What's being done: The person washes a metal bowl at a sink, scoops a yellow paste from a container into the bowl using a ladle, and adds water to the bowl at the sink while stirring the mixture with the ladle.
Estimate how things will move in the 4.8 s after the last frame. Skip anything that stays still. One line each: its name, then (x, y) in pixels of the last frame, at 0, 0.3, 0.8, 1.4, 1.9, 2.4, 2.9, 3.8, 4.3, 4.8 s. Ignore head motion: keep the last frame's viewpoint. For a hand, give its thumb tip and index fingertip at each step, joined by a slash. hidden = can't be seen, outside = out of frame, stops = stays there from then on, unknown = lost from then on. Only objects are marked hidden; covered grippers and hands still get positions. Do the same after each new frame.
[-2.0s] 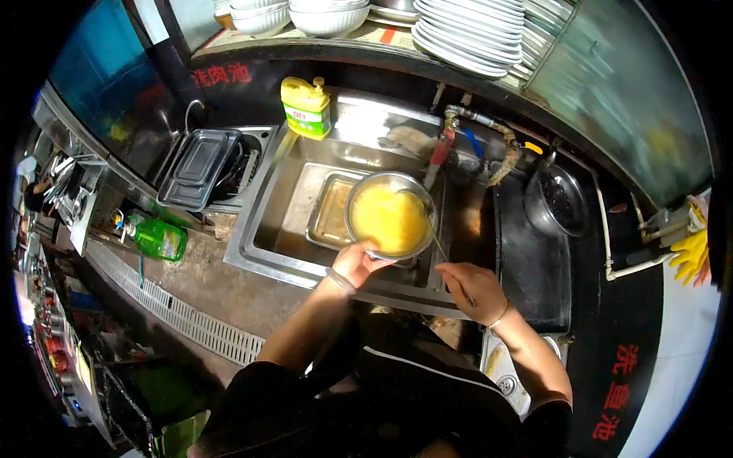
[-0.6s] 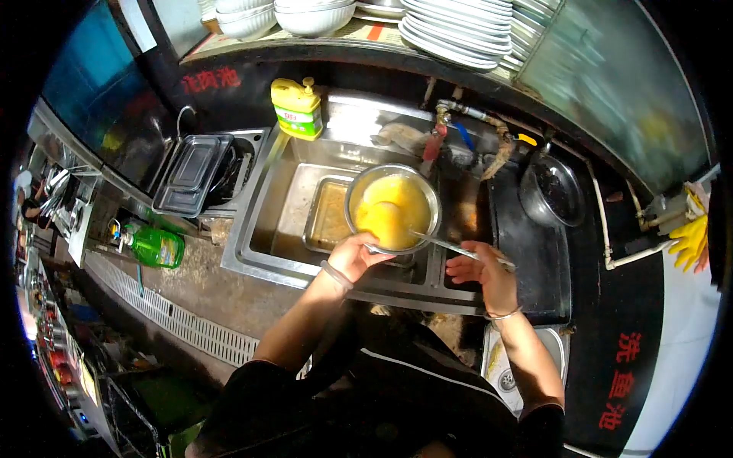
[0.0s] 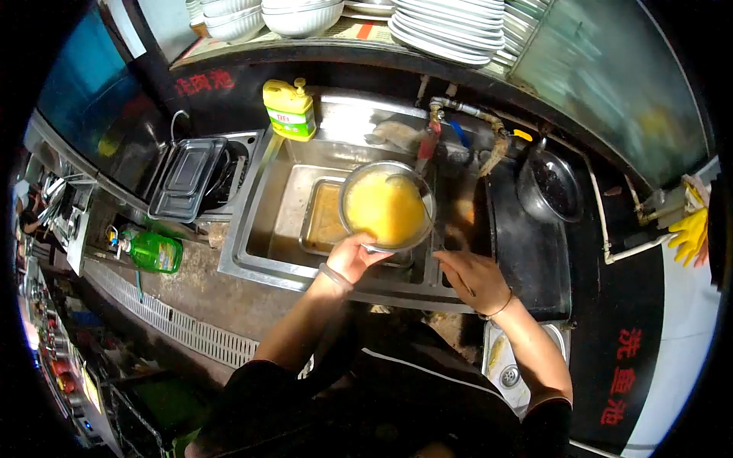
round metal bowl of yellow grains: (387, 206) (390, 208) (394, 207) (374, 215) (362, 216) (354, 216) (352, 214) (349, 212) (346, 207) (346, 201)
long-handled metal ladle: (436, 235) (436, 234) (428, 240) (500, 261) (487, 277) (478, 278) (476, 279) stops
left hand: (373, 237)/(384, 230) (376, 240)/(387, 232) (378, 238)/(388, 229) (361, 245)/(369, 235) (352, 244)/(356, 232) (344, 243)/(346, 232) (344, 240)/(346, 229) (341, 238)/(342, 225) (339, 237)/(333, 217) (339, 231)/(334, 212)
right hand: (446, 269)/(442, 254) (471, 234)/(453, 240) (444, 291)/(434, 274) (520, 307)/(511, 292) (511, 315)/(499, 302) (502, 312)/(491, 300) (499, 311)/(489, 300) (493, 314)/(484, 302) stops

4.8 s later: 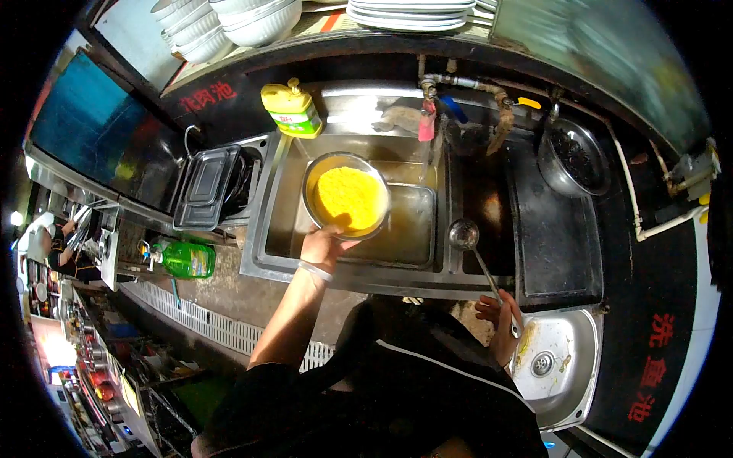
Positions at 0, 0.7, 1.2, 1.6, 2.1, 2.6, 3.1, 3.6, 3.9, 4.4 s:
round metal bowl of yellow grains: (346, 196) (394, 172) (421, 163) (417, 163) (428, 170) (434, 174) (428, 174) (407, 192) (379, 212) (365, 218)
long-handled metal ladle: (486, 271) (492, 265) (499, 265) (501, 267) (503, 268) (504, 271) (505, 269) (455, 217) (418, 221) (403, 243)
left hand: (341, 227)/(336, 208) (390, 200)/(393, 189) (416, 189)/(419, 179) (414, 190)/(417, 178) (421, 195)/(426, 184) (426, 199)/(431, 189) (421, 201)/(426, 190) (397, 223)/(405, 213) (370, 243)/(380, 234) (360, 252)/(368, 240)
right hand: (508, 304)/(501, 291) (515, 301)/(507, 287) (524, 305)/(516, 291) (525, 306)/(518, 291) (526, 308)/(519, 293) (527, 310)/(520, 295) (529, 309)/(522, 294) (473, 272)/(466, 255) (440, 264)/(422, 246) (427, 256)/(416, 254)

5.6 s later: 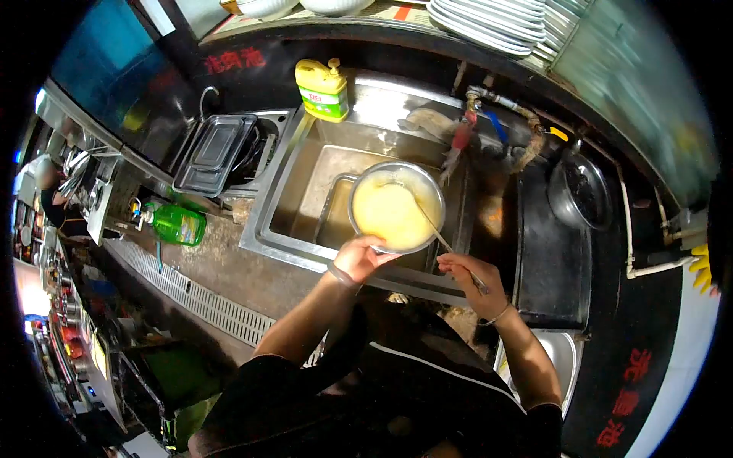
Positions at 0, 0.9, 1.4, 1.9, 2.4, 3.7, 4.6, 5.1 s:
round metal bowl of yellow grains: (396, 207) (391, 200) (389, 204) (387, 205) (389, 200) (394, 182) (437, 172) (442, 163)
long-handled metal ladle: (438, 235) (470, 220) (501, 266) (493, 273) (490, 277) (495, 281) (506, 283) (512, 292)
left hand: (382, 240)/(392, 229) (377, 231)/(385, 220) (374, 235)/(380, 223) (373, 233)/(377, 223) (376, 225)/(380, 216) (381, 210)/(382, 191) (429, 197)/(433, 187) (436, 188)/(438, 179)
right hand: (454, 270)/(447, 256) (475, 286)/(469, 272) (507, 307)/(502, 295) (500, 314)/(496, 300) (497, 314)/(494, 302) (501, 315)/(498, 302) (513, 321)/(512, 308) (517, 329)/(516, 317)

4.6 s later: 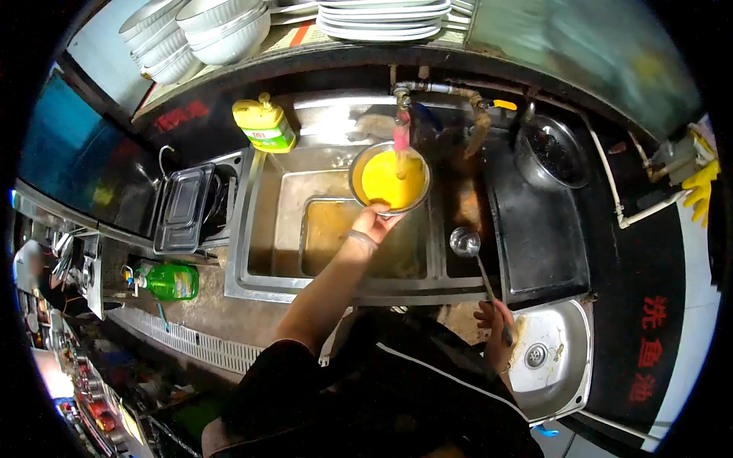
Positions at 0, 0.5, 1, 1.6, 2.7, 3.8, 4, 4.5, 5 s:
round metal bowl of yellow grains: (389, 179) (393, 168) (398, 182) (403, 187) (354, 227) (359, 217) (358, 217) (353, 214) (348, 217)
long-handled metal ladle: (483, 276) (492, 283) (485, 284) (490, 284) (392, 255) (391, 235) (389, 238) (396, 243) (463, 256)
left hand: (386, 206)/(390, 194) (392, 195)/(394, 184) (395, 211)/(398, 200) (398, 217)/(402, 204) (353, 262)/(359, 248) (354, 253)/(364, 240) (353, 251)/(363, 240) (348, 249)/(357, 235) (343, 251)/(350, 237)
right hand: (498, 313)/(496, 300) (505, 320)/(502, 307) (502, 321)/(496, 307) (506, 323)/(501, 308) (410, 285)/(404, 277) (415, 274)/(402, 261) (421, 265)/(411, 259) (432, 297)/(415, 286) (477, 300)/(471, 292)

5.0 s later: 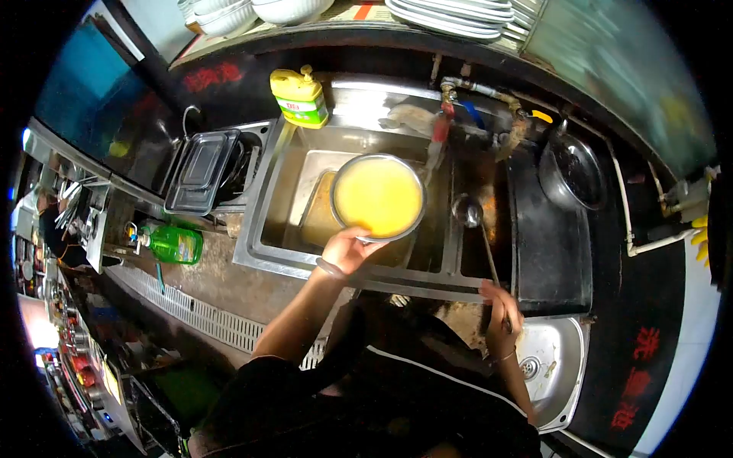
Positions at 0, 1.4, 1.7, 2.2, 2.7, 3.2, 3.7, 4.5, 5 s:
round metal bowl of yellow grains: (378, 198) (383, 194) (384, 190) (384, 185) (383, 183) (385, 180) (423, 167) (421, 168) (426, 177)
long-handled metal ladle: (488, 252) (492, 279) (492, 279) (492, 281) (491, 283) (492, 284) (507, 290) stops
left hand: (368, 231)/(376, 219) (372, 223)/(377, 211) (373, 219)/(376, 204) (374, 214)/(376, 199) (373, 214)/(374, 195) (378, 210)/(381, 195) (417, 193)/(421, 184) (416, 193)/(419, 184) (417, 202)/(423, 193)
right hand: (496, 297)/(490, 288) (501, 314)/(496, 305) (501, 315)/(495, 305) (500, 314)/(495, 305) (499, 317)/(494, 308) (499, 319)/(496, 310) (511, 328)/(510, 318) stops

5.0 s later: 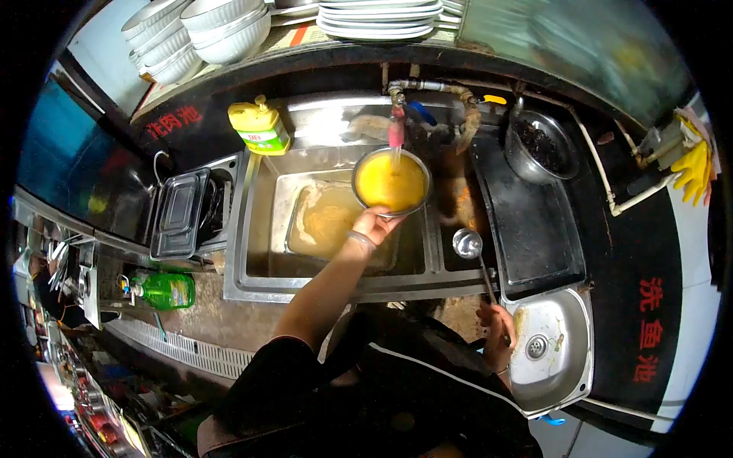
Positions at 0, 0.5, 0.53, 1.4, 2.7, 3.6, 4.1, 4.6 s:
round metal bowl of yellow grains: (392, 182) (395, 181) (395, 181) (379, 211) (362, 207) (354, 197) (351, 197) (348, 200)
long-handled metal ladle: (486, 277) (498, 247) (498, 244) (416, 220) (396, 210) (391, 231) (471, 220) (491, 262)
left hand: (388, 208)/(392, 199) (390, 209)/(395, 201) (390, 209)/(395, 201) (375, 245)/(384, 233) (357, 241)/(366, 230) (351, 229)/(358, 216) (347, 229)/(352, 215) (345, 232)/(349, 219)
right hand: (498, 316)/(494, 305) (519, 289)/(510, 273) (519, 287)/(509, 272) (444, 262)/(422, 248) (431, 259)/(409, 245) (423, 265)/(410, 253) (487, 278)/(477, 267) (506, 298)/(499, 288)

